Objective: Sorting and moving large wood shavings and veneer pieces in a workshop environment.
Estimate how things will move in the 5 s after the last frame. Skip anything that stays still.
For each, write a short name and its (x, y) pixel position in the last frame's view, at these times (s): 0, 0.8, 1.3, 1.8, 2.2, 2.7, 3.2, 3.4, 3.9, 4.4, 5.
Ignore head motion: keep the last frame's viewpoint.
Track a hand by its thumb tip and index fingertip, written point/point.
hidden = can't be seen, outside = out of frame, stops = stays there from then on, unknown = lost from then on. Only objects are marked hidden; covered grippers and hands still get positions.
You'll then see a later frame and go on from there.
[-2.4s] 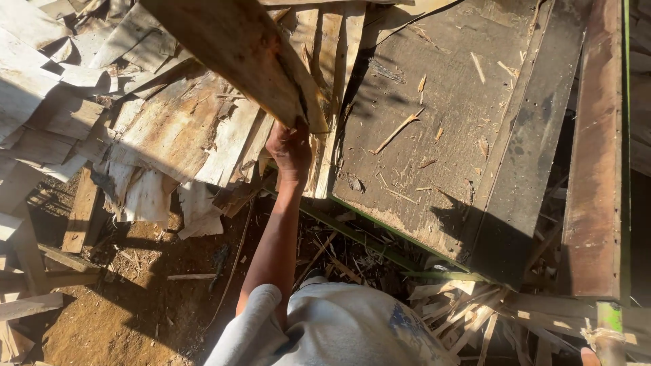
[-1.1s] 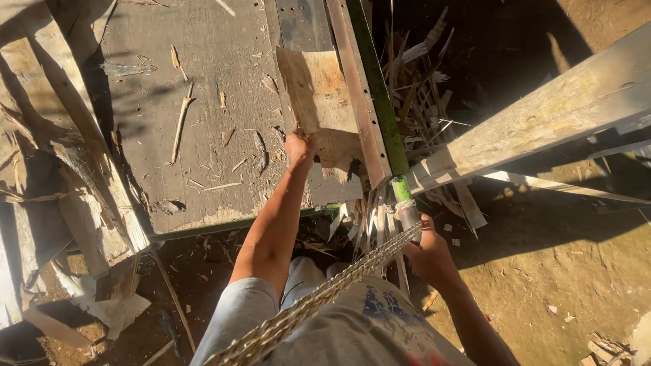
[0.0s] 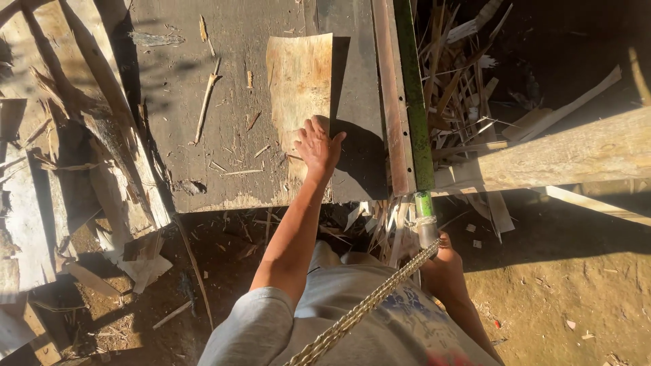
small rectangular veneer piece: (300, 97) (340, 97) (350, 101) (350, 101) (291, 103) (281, 133) (294, 132) (297, 124) (299, 122) (247, 158) (171, 225)
green cutter blade lever: (404, 102) (415, 99) (402, 119) (389, 118) (388, 126) (376, 131) (370, 130) (371, 131) (379, 127) (369, 133) (299, 64)
left hand: (342, 131)/(312, 115) (324, 128)/(312, 111) (338, 127)/(322, 109) (336, 117)/(324, 98) (314, 131)/(300, 130) (267, 146)/(266, 147) (307, 146)/(308, 148) (309, 142)/(312, 140) (313, 137)/(317, 136) (273, 164)/(275, 165) (183, 244)/(180, 233)
right hand: (413, 253)/(417, 247) (426, 249)/(437, 225) (419, 254)/(429, 233) (399, 242)/(411, 225) (407, 255)/(422, 239) (402, 265)/(419, 243) (397, 264)/(410, 238) (394, 259)/(406, 244) (395, 257)/(403, 238) (401, 268)/(402, 252) (319, 249)/(322, 240)

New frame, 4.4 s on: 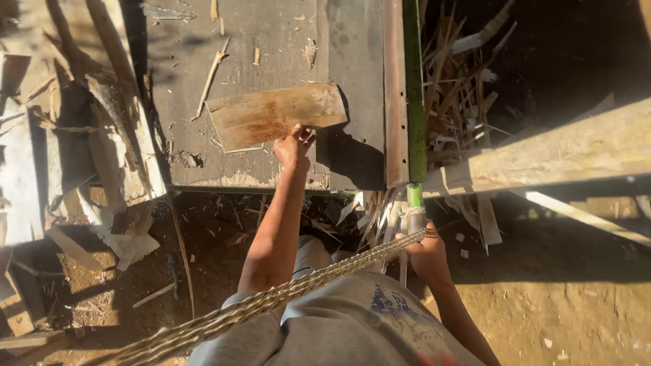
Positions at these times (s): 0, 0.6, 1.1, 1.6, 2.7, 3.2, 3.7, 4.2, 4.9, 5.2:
small rectangular veneer piece: (277, 115) (196, 160) hidden hidden hidden hidden hidden hidden hidden hidden
green cutter blade lever: (404, 97) (354, 15) hidden hidden hidden hidden hidden hidden hidden hidden
curved tapered veneer sheet: hidden hidden hidden outside outside outside outside outside (41, 9) (75, 27)
left hand: (300, 126)/(301, 127) (203, 180)/(202, 170) outside (19, 176)/outside outside outside outside outside outside outside
right hand: (407, 239)/(410, 226) (328, 215)/(331, 210) (197, 186)/(203, 184) (187, 205)/(195, 202) outside outside outside outside outside/(44, 65) (32, 86)/(62, 68)

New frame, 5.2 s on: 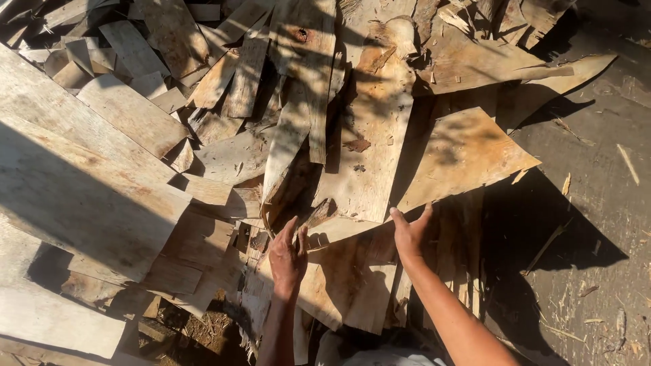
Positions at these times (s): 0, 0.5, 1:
long veneer sheet with knot marks: (368, 127) (385, 120) (424, 181)
left hand: (304, 228)/(293, 217) (334, 183)/(316, 176) (412, 307)/(410, 295)
right hand: (395, 209)/(427, 202) (376, 189)/(402, 186) (496, 290)/(503, 281)

